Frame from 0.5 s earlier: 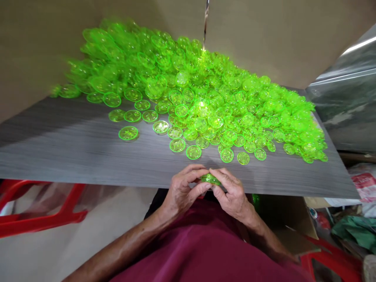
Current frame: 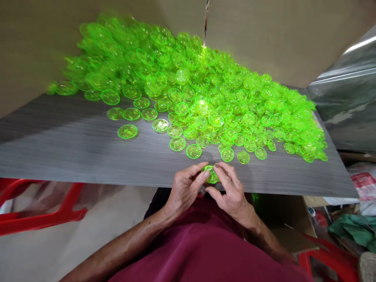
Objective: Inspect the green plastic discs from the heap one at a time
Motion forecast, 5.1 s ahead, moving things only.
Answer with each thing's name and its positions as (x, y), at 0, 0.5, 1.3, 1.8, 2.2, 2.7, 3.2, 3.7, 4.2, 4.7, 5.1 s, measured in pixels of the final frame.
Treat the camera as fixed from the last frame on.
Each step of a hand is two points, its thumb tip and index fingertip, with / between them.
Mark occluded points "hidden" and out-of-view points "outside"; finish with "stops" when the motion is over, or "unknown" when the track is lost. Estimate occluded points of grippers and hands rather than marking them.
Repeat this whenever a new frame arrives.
translucent green plastic disc: (210, 175) (214, 175) (210, 175) (204, 177) (210, 174) (213, 181) (215, 185) (215, 185) (217, 182) (213, 182) (220, 180)
left hand: (210, 172)/(211, 165) (215, 179)/(215, 173) (217, 185)/(214, 174) (211, 169)/(209, 173) (208, 170)/(208, 165) (212, 173)/(214, 180) (215, 175)/(218, 184) (216, 177)/(218, 182) (215, 175)/(212, 180) (216, 185)/(213, 182) (222, 177)/(224, 177)
right hand: (210, 184)/(213, 165) (215, 182)/(217, 167) (215, 184)/(216, 166) (211, 184)/(204, 173) (213, 181)/(210, 171) (210, 195)/(206, 170) (211, 199)/(205, 173) (214, 199)/(211, 179) (214, 185)/(207, 175) (215, 188)/(209, 176) (223, 181)/(220, 175)

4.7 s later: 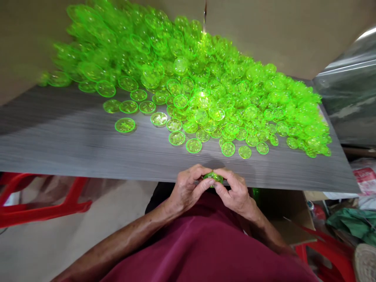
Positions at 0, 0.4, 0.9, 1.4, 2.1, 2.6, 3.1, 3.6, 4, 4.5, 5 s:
translucent green plastic disc: (213, 178) (221, 175) (258, 166) (256, 165) (256, 165) (248, 166) (258, 168) (260, 166) (262, 168) (277, 169) (281, 165)
translucent green plastic disc: hidden hidden (271, 148) (271, 148) (271, 148) (271, 148) (271, 148) (271, 148) (271, 148) (271, 148) (243, 158)
left hand: (217, 180)/(213, 177) (222, 172)/(225, 172) (233, 165)/(241, 162) (231, 157)/(230, 157) (233, 157)/(230, 156) (232, 154)/(229, 154) (231, 152)/(230, 154) (226, 139)/(227, 139) (219, 126)/(219, 127) (215, 120)/(214, 121) (203, 111)/(205, 112)
right hand: (216, 183)/(210, 171) (224, 176)/(221, 170) (255, 165)/(252, 159) (273, 155)/(271, 142) (253, 148)/(255, 134) (243, 171)/(241, 159) (262, 163)/(257, 160) (271, 156)/(277, 139) (271, 156)/(266, 155) (272, 170)/(275, 162) (242, 169)/(237, 167)

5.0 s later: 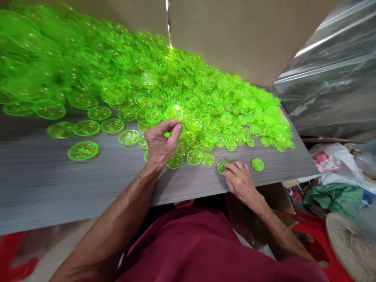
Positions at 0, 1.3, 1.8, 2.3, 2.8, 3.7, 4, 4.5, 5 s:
translucent green plastic disc: (223, 167) (228, 154) (216, 158) (219, 157) (224, 160) (219, 161) (221, 161) (222, 165) (229, 165)
left hand: (178, 125)/(181, 125) (223, 169)/(224, 149) (224, 169)/(225, 149) (221, 168)/(225, 151) (216, 162)/(224, 154) (216, 157)/(216, 159) (218, 161)/(220, 153) (221, 169)/(222, 160) (223, 176)/(226, 159)
right hand: (227, 174)/(222, 174) (234, 158)/(229, 145) (227, 162)/(219, 150) (221, 166)/(221, 152) (215, 169)/(219, 147) (221, 166)/(218, 154) (221, 165)/(220, 158) (222, 168)/(222, 162) (224, 173)/(232, 158)

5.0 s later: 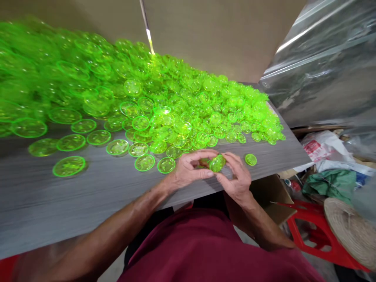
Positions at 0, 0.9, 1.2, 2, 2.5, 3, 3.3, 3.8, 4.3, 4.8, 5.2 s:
translucent green plastic disc: (217, 163) (221, 169) (242, 160) (247, 162) (251, 163) stops
translucent green plastic disc: hidden hidden hidden hidden (202, 150) (209, 153) (209, 154) (209, 156) (203, 171) (195, 169) (193, 169)
left hand: (214, 174)/(217, 157) (222, 180)/(226, 162) (216, 179)/(223, 172) (195, 170)/(205, 165) (188, 167)/(192, 163) (194, 162)/(197, 156) (202, 159)/(205, 158) (195, 161)/(204, 153) (203, 173)/(204, 164) (189, 167)/(194, 161) (188, 167)/(194, 160)
right hand: (216, 171)/(222, 156) (228, 172)/(226, 167) (245, 161)/(243, 155) (237, 156)/(231, 150) (208, 159)/(204, 158) (220, 158)/(215, 155) (213, 160)/(209, 155) (217, 161)/(210, 161) (211, 176)/(205, 178) (220, 156)/(214, 150) (200, 154)/(197, 147)

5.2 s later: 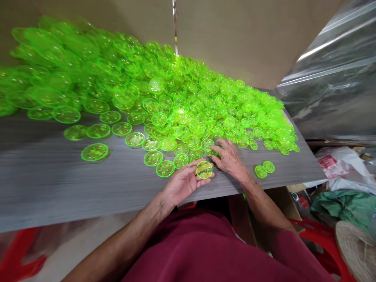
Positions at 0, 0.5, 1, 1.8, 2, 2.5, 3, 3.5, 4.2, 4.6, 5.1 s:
translucent green plastic disc: (204, 170) (204, 168) (206, 170) (208, 176) (208, 176) (209, 178) (209, 178) stops
translucent green plastic disc: hidden (217, 145) (222, 158) (212, 173) (217, 175) hidden hidden hidden hidden hidden hidden
left hand: (199, 167)/(205, 161) (199, 167)/(205, 160) (202, 168)/(205, 160) (205, 179)/(207, 166) (206, 182)/(208, 168) (207, 183)/(208, 172) (207, 182)/(209, 170) (207, 183)/(209, 171) (207, 184)/(209, 171) (210, 186)/(209, 173) (210, 186)/(210, 173)
right hand: (211, 155)/(208, 148) (218, 150)/(217, 147) (227, 158)/(226, 152) (211, 181)/(208, 165) (210, 187)/(213, 168) (206, 186)/(208, 172) (208, 187)/(210, 169) (209, 187)/(211, 169) (209, 188)/(211, 170) (210, 188)/(209, 171) (212, 189)/(208, 172)

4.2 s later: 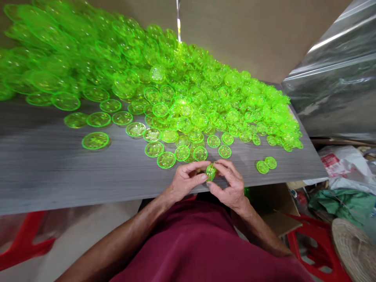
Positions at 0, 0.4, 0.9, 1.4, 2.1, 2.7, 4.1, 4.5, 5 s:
left hand: (208, 177)/(210, 165) (210, 179)/(210, 167) (211, 179)/(211, 167) (211, 182)/(209, 167) (214, 181)/(210, 173) (214, 174)/(211, 172) (210, 163)/(206, 165) (212, 172)/(212, 170) (212, 170)/(210, 172)
right hand: (209, 181)/(212, 164) (211, 182)/(210, 164) (213, 182)/(209, 165) (213, 183)/(208, 165) (214, 180)/(210, 166) (214, 180)/(213, 165) (210, 180)/(208, 167) (208, 185)/(204, 165) (210, 187)/(207, 163)

